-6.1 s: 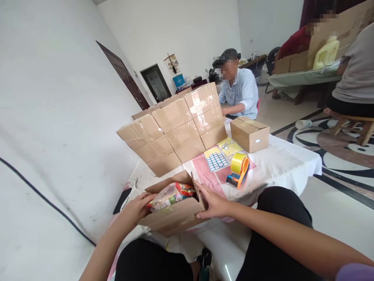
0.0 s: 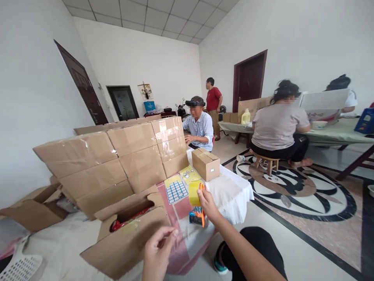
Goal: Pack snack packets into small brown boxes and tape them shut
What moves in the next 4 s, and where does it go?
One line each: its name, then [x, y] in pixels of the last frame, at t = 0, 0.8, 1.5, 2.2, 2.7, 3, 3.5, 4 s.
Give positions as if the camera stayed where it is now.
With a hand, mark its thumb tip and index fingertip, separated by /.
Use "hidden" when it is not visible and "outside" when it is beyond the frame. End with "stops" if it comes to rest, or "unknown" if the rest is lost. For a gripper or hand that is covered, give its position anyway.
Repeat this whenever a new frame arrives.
small brown cardboard box: [127, 236] [127, 236] [127, 236] [127, 236] [138, 232] stops
strip of clear tape: [182, 222] [172, 234] [142, 244] [143, 218] [139, 199] [134, 175] [141, 183] [143, 187]
left hand: [178, 228]/[176, 232] [164, 235]/[166, 237] [132, 239]/[143, 224] [91, 235]/[93, 223] [108, 223]/[103, 209] [111, 223]/[103, 208] [110, 223]/[105, 207] [107, 229]/[114, 228]
right hand: [198, 188]/[199, 198] [177, 235]/[179, 227] [147, 245]/[147, 256] [146, 221]/[151, 217] [144, 207]/[143, 190] [133, 185]/[134, 169] [144, 187]/[142, 173] [144, 190]/[143, 173]

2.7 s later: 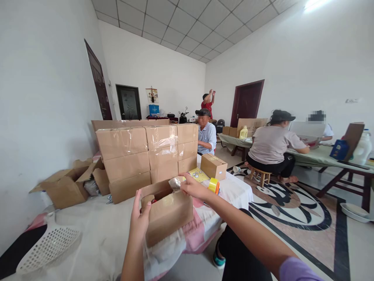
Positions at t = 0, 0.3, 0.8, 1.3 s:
strip of clear tape: [176, 183] [169, 165] [174, 172] [177, 175]
left hand: [149, 199]/[140, 190] [150, 200]/[139, 189] [149, 200]/[142, 189] [149, 204]/[151, 205]
right hand: [181, 189]/[177, 177] [169, 172]/[168, 160] [176, 175]/[175, 164] [178, 177]/[177, 164]

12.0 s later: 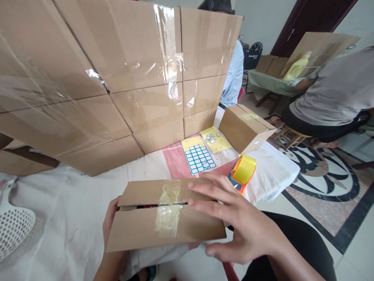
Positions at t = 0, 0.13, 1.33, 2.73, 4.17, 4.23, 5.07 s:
small blue-edged white label sticker: hidden hidden hidden [212, 135] [236, 148] [237, 148] [242, 150]
left hand: [131, 207]/[127, 200] [120, 211]/[124, 202] [110, 239]/[129, 205] [110, 233]/[130, 200] [236, 149]/[228, 151] [239, 146]/[229, 149] [220, 131]/[215, 134]
right hand: [204, 253]/[184, 205] [184, 276]/[162, 229] [208, 142]/[211, 140] [213, 133]/[215, 135] [239, 151]/[240, 138] [240, 151]/[241, 138] [243, 153]/[242, 147]

